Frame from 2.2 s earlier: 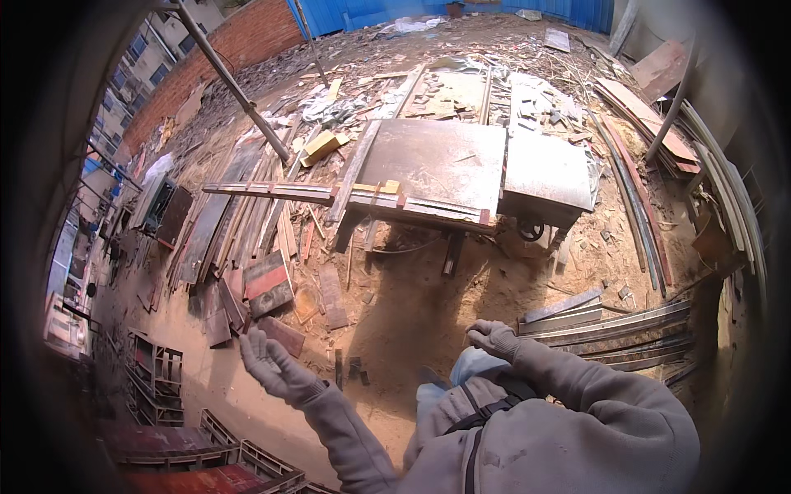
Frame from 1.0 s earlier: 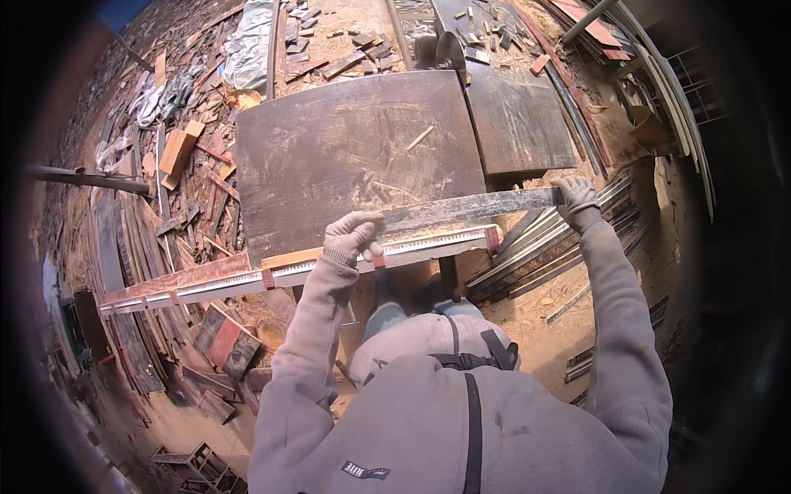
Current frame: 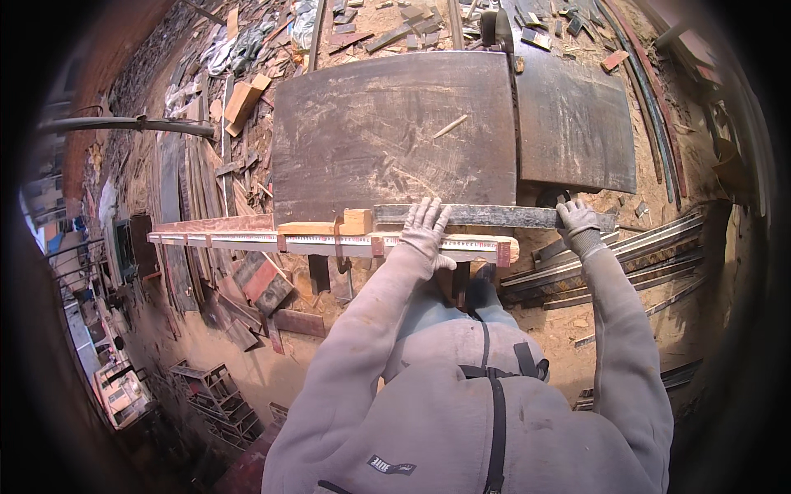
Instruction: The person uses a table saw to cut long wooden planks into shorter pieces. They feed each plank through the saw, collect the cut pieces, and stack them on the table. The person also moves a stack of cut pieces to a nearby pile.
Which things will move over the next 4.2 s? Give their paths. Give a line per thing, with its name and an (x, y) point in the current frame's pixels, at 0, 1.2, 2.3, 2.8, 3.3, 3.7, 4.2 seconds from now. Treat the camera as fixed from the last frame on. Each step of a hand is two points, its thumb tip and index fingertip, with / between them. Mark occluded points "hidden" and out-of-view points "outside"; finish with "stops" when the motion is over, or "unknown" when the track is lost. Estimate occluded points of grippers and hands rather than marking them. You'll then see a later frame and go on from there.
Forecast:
weathered grey plank: (494, 216) (494, 62) (518, 197) (534, 198) (520, 96) (517, 56) (575, 175)
small grey wood block: hidden hidden hidden hidden hidden (483, 60) (489, 107)
left hand: (452, 263)/(444, 203) (432, 101)/(437, 61) (441, 204)/(417, 142) (465, 247)/(470, 201) (468, 137)/(473, 98) (466, 87)/(469, 53) (476, 115)/(472, 112)
right hand: (562, 228)/(559, 205) (573, 101)/(567, 83) (546, 209)/(542, 199) (567, 221)/(573, 203) (542, 122)/(539, 109) (544, 94)/(550, 83) (548, 205)/(545, 203)

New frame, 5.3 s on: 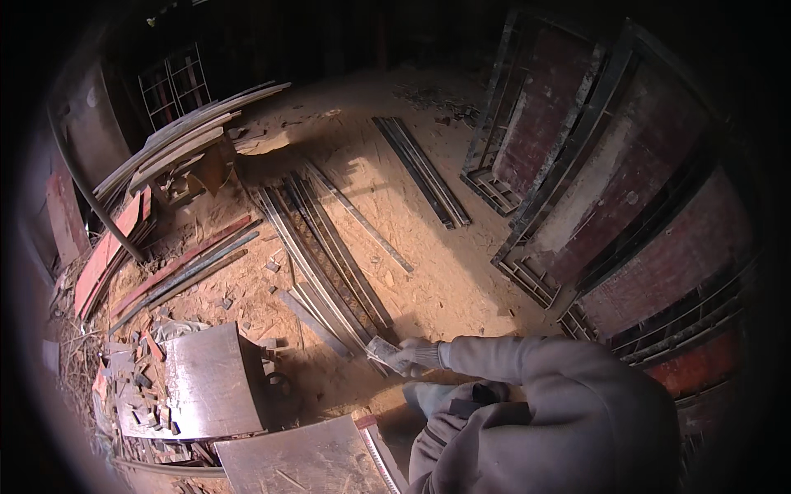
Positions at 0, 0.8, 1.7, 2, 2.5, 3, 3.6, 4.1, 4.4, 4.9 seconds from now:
long paint-stained grey strip: (358, 216) (358, 216) (358, 216) (358, 216) (358, 216) (358, 216) (364, 198) (369, 154) (367, 146) (353, 138)
left hand: (306, 485)/outside (384, 348)/(363, 335) (376, 273)/(376, 278) (354, 184)/(346, 187) (396, 207)/(397, 213) (374, 145)/(376, 150) (382, 139)/(381, 144) (369, 162)/(371, 166) (362, 138)/(355, 145) (364, 151)/(364, 155)
right hand: (393, 361)/(398, 366) (489, 262)/(487, 267) (476, 220)/(475, 223) (461, 188)/(463, 193) (378, 130)/(379, 132) (362, 145)/(357, 149) (350, 182)/(349, 185) (347, 122)/(343, 124) (345, 106)/(336, 112) (338, 98)/(328, 100)

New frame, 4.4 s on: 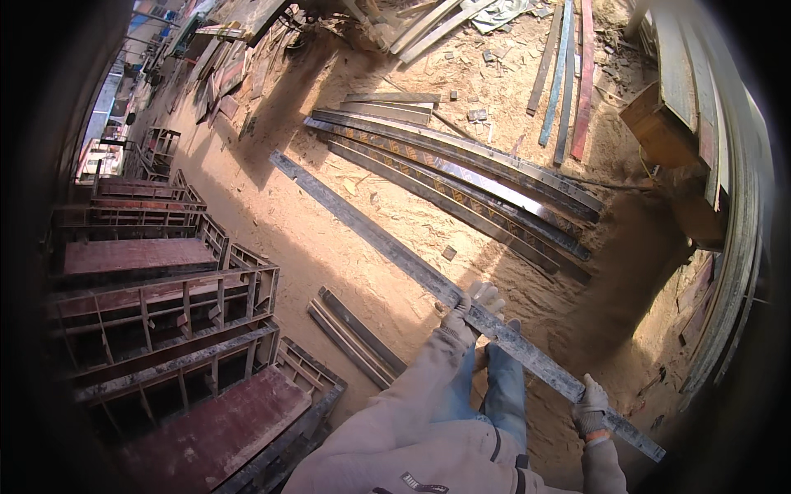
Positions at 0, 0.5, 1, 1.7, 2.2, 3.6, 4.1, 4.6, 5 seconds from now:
long paint-stained grey strip: (470, 311) (524, 335) (536, 333) (553, 347) (521, 271) stops
bundle of long plywood strips: (752, 137) (752, 137) (752, 137) (752, 137) (752, 137) (737, 193) (738, 200) (727, 188) (722, 186)
long dark brown plywood strip: hidden hidden hidden hidden (730, 174) (719, 169) (705, 163) (710, 160) (704, 155)
left hand: (465, 295)/(482, 286) (446, 268)/(448, 268) (418, 230)/(438, 236) (466, 203)/(470, 218) (377, 218)/(379, 235) (681, 293)/(667, 278) (653, 286)/(645, 281) (671, 271)/(666, 269) (669, 283)/(660, 269)
right hand: (578, 402)/(589, 376) (599, 408)/(617, 387) (588, 398)/(600, 398) (567, 379)/(580, 368) (519, 353)/(543, 336) (678, 340)/(669, 335) (685, 322)/(674, 326) (676, 314)/(665, 319) (668, 319)/(658, 319)

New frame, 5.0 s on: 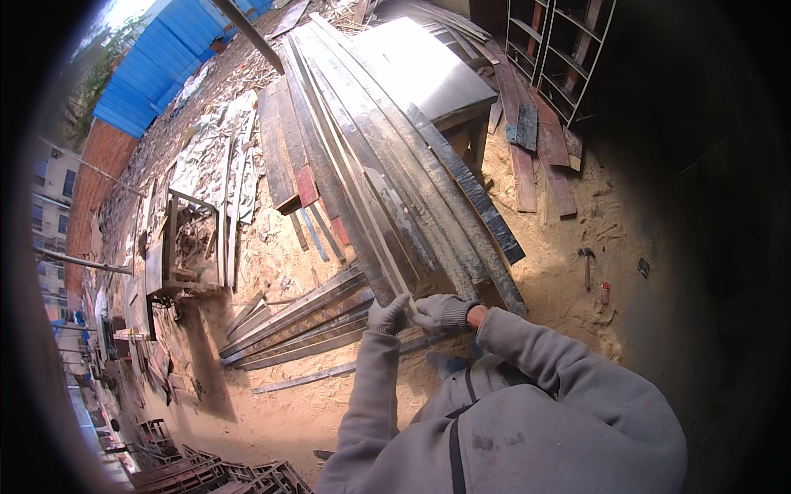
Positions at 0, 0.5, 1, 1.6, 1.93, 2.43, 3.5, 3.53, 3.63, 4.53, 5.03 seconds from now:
bundle of long plywood strips: (365, 185) (351, 197) (351, 189) (353, 192) (347, 194) (359, 192) (353, 189) (352, 187) (356, 186) (367, 171) (358, 155)
left hand: (400, 294)/(398, 287) (387, 303)/(389, 296) (377, 290)/(386, 286) (363, 274)/(381, 274) (359, 275)/(378, 278) (374, 286)/(388, 285) (379, 284)/(348, 284) (383, 283)/(351, 281) (395, 276)/(363, 272) (420, 272)/(417, 274) (429, 276)/(425, 274)
right hand: (412, 320)/(423, 319) (424, 261)/(420, 274) (399, 281)/(401, 286) (399, 272)/(401, 283) (386, 268)/(391, 281) (444, 312)/(458, 312) (417, 250)/(421, 255) (416, 251)/(420, 256) (418, 261)/(421, 264) (483, 270)/(506, 254) (492, 293)/(508, 285)

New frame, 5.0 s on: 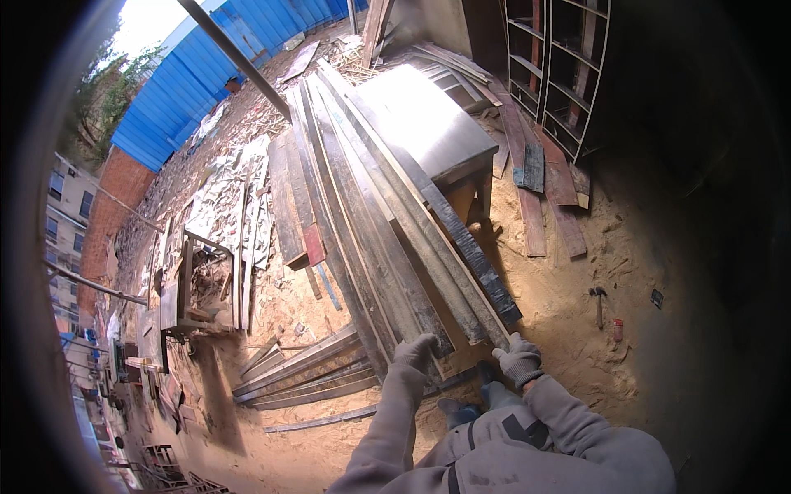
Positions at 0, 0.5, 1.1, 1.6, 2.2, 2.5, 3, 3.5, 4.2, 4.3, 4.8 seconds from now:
bundle of long plywood strips: (361, 228) (360, 227) (366, 233) (365, 241) (375, 224) (371, 227) (367, 233) (374, 245) (365, 251) (366, 255) (370, 255)
long black plywood strip: (426, 188) (426, 188) (426, 188) (426, 188) (426, 188) (426, 188) (426, 188) (426, 188) (422, 196) (418, 201) (396, 202)
left hand: (433, 339)/(430, 336) (408, 340)/(413, 336) (412, 335)/(418, 329) (392, 340)/(417, 333) (444, 333)/(443, 328) (439, 332)/(443, 328) (433, 348)/(445, 338) (446, 368)/(457, 359) (424, 365)/(436, 349) (425, 367)/(436, 353) (434, 367)/(444, 356)
right hand: (496, 353)/(512, 344) (471, 352)/(493, 338) (446, 337)/(449, 328) (442, 333)/(431, 327) (451, 340)/(466, 319) (455, 349)/(462, 322) (470, 382)/(466, 350) (461, 379)/(468, 353) (476, 292)/(495, 281) (469, 300)/(477, 299) (470, 341)/(480, 307)

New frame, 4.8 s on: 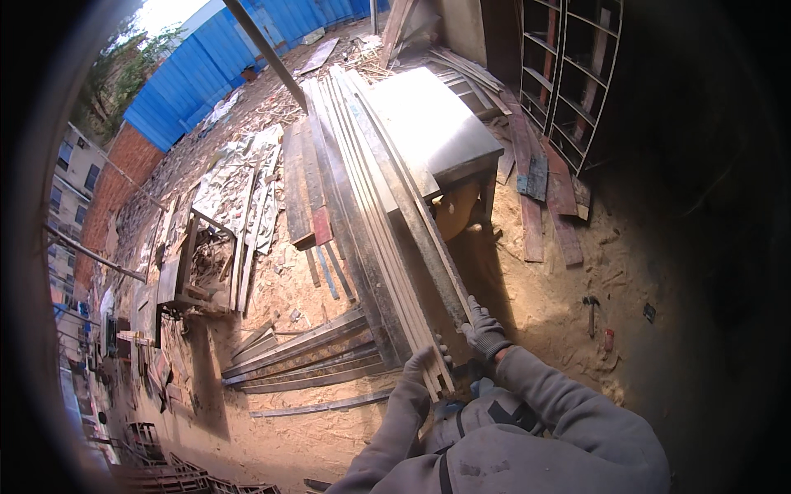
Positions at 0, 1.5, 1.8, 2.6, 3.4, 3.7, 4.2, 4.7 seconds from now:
bundle of long plywood strips: (376, 235) (393, 352) (398, 344) (407, 363) (421, 302) (406, 347) (397, 355) (394, 311)
long black plywood strip: (405, 185) (401, 388) stops
left hand: (428, 348)/(438, 339) (417, 431)/(432, 417) (428, 439)/(445, 424) (420, 466)/(450, 436) (453, 443)/(440, 436) (465, 457)/(447, 460) (470, 459)/(455, 453) (405, 453)/(418, 420)
right hand: (464, 329)/(476, 297) (387, 340)/(386, 348) (388, 332)/(388, 339) (387, 337)/(386, 338) (402, 297)/(394, 300) (396, 298)/(386, 301) (385, 317)/(385, 317) (381, 319)/(385, 321)

